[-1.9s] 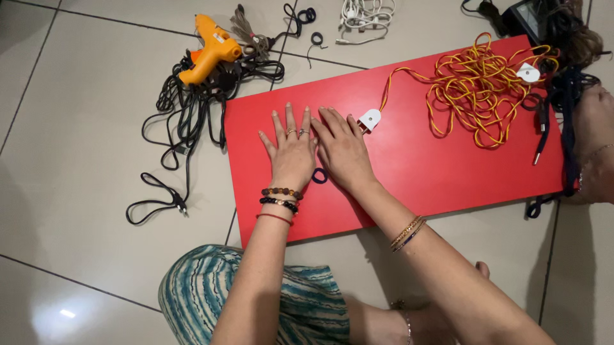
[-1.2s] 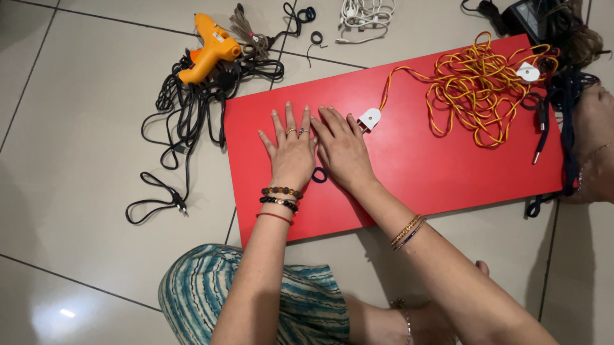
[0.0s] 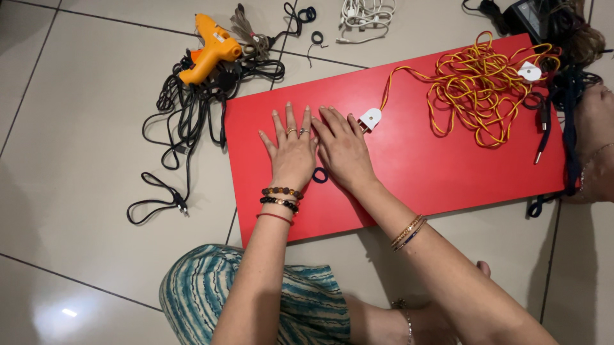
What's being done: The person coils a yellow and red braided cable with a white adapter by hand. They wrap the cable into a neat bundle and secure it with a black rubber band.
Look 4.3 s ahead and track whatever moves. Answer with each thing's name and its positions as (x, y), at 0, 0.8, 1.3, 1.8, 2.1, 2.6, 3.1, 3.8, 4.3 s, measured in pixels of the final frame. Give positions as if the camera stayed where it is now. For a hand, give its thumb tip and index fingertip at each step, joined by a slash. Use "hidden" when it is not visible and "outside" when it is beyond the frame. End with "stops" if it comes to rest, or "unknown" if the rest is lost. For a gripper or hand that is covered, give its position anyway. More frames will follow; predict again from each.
yellow and red braided cable with white plugs: (478, 88) (478, 88) (478, 88) (478, 88) (478, 88) (478, 88) (478, 88) (469, 101) (466, 105)
left hand: (315, 138)/(307, 108) (314, 138)/(306, 107) (314, 138)/(306, 107) (315, 139)/(305, 108) (314, 143)/(306, 117) (325, 172)/(314, 153) (322, 165)/(314, 156) (342, 181)/(332, 173) (318, 128)/(331, 134)
right hand: (320, 144)/(314, 115) (319, 144)/(315, 116) (319, 142)/(314, 116) (318, 145)/(314, 117) (322, 146)/(318, 120) (335, 153)/(331, 134) (342, 165)/(340, 145) (353, 159)/(353, 140) (343, 155)/(341, 147)

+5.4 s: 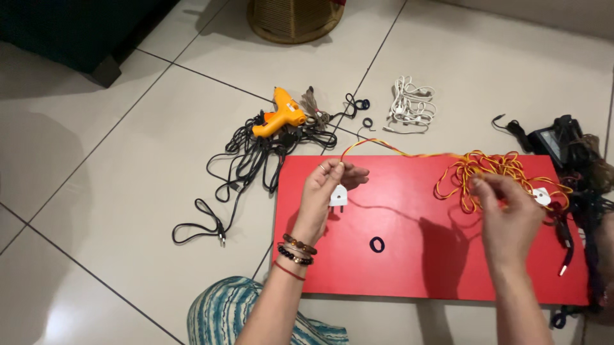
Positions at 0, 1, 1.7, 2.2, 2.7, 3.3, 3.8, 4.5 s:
yellow and red braided cable with white plugs: (470, 171) (471, 181) (472, 182) (473, 184) (473, 182) (477, 182) (477, 183) (468, 184)
left hand: (338, 164)/(350, 168) (351, 166)/(369, 162) (349, 169)/(370, 154) (330, 162)/(345, 155) (336, 161)/(344, 158) (342, 163)/(349, 159) (327, 163)/(336, 159) (397, 224)/(406, 226)
right hand: (480, 181)/(480, 175) (392, 206)/(388, 205) (389, 227)/(384, 226) (378, 235)/(382, 245) (369, 249)/(378, 254) (373, 251)/(381, 249) (459, 215)/(468, 214) (511, 171)/(512, 171)

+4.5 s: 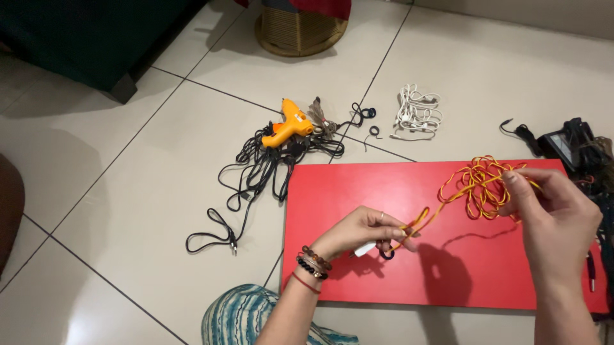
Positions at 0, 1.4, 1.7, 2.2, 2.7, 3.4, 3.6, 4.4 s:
yellow and red braided cable with white plugs: (467, 190) (379, 194) (382, 195) (355, 192) (402, 205) (416, 208) (416, 211) (423, 186)
left hand: (400, 231)/(410, 233) (371, 186)/(388, 182) (377, 187)/(396, 180) (341, 172)/(352, 177) (324, 163)/(332, 171) (394, 211)/(407, 212) (402, 217)/(412, 223) (372, 189)/(380, 198)
right hand: (512, 176)/(514, 176) (396, 223)/(402, 221) (395, 217)/(399, 217) (389, 221)/(392, 227) (455, 209)/(454, 205) (452, 192)/(447, 193) (450, 193)/(450, 195) (431, 216)/(437, 208)

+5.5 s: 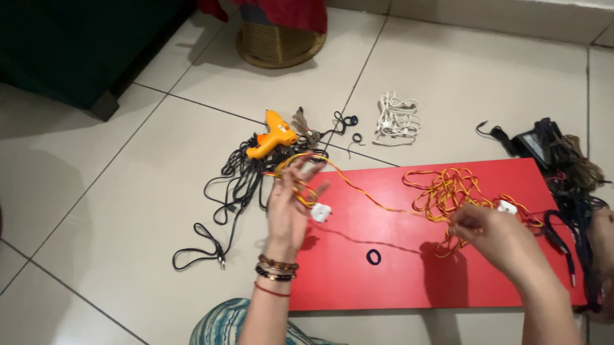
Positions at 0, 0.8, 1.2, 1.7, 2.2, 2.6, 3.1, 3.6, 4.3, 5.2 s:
yellow and red braided cable with white plugs: (384, 206) (375, 202) (362, 200) (356, 204) (366, 207) (359, 210) (334, 208) (322, 209) (369, 202) (388, 222)
left hand: (284, 172)/(300, 177) (373, 204)/(389, 203) (354, 190)/(369, 198) (346, 185)/(364, 189) (369, 198)/(383, 193) (361, 195)/(367, 205) (322, 181)/(329, 187) (317, 178)/(322, 187) (376, 208)/(368, 202) (386, 219)/(400, 209)
right hand: (448, 227)/(455, 224) (400, 210)/(407, 182) (395, 212)/(393, 205) (371, 231)/(375, 227) (375, 238)/(376, 229) (367, 240)/(373, 232) (368, 245)/(374, 243) (377, 254)/(381, 249) (386, 239)/(394, 230) (401, 218)/(409, 199)

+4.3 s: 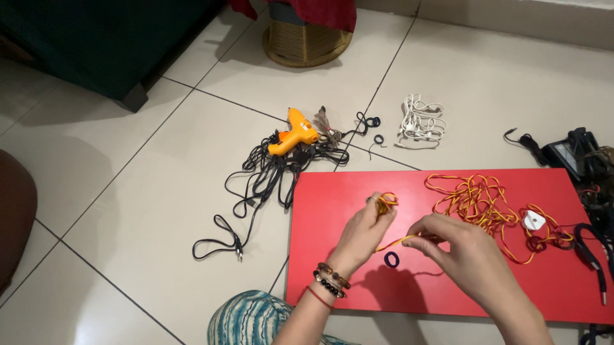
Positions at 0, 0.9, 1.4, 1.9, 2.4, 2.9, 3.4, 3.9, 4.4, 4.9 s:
yellow and red braided cable with white plugs: (387, 204) (405, 225) (403, 226) (402, 229) (408, 219) (413, 224) (413, 220) (379, 201) (401, 209) (369, 211)
left hand: (393, 211)/(384, 204) (403, 222)/(417, 213) (406, 224)/(414, 229) (401, 212)/(415, 230) (409, 220)/(419, 230) (419, 234)/(425, 236) (413, 230)/(416, 241) (380, 198)/(388, 210) (403, 212)/(399, 235) (361, 182)/(379, 197)
right hand: (403, 242)/(412, 233) (419, 222)/(429, 204) (423, 220)/(423, 208) (428, 217)/(428, 209) (428, 220)/(428, 211) (428, 219)/(430, 212) (436, 217)/(432, 207) (428, 213)/(423, 214) (444, 205)/(437, 219) (402, 221)/(410, 230)

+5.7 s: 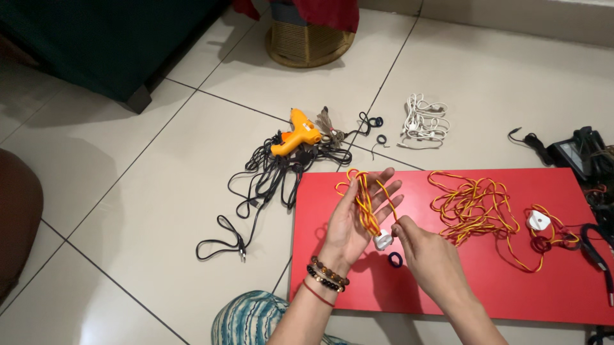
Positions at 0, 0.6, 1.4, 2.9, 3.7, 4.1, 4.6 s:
yellow and red braided cable with white plugs: (366, 205) (362, 201) (330, 192) (331, 192) (347, 197) (378, 204) (407, 229)
left hand: (352, 181)/(377, 179) (344, 181)/(360, 172) (311, 173)/(314, 161) (321, 175)/(323, 158) (342, 179)/(345, 171) (388, 202)/(390, 191) (406, 211)/(424, 216)
right hand: (397, 231)/(400, 230) (398, 239)/(405, 237) (462, 229)/(458, 219) (458, 235)/(462, 227) (396, 252)/(400, 247) (407, 241)/(410, 240) (422, 224)/(429, 215)

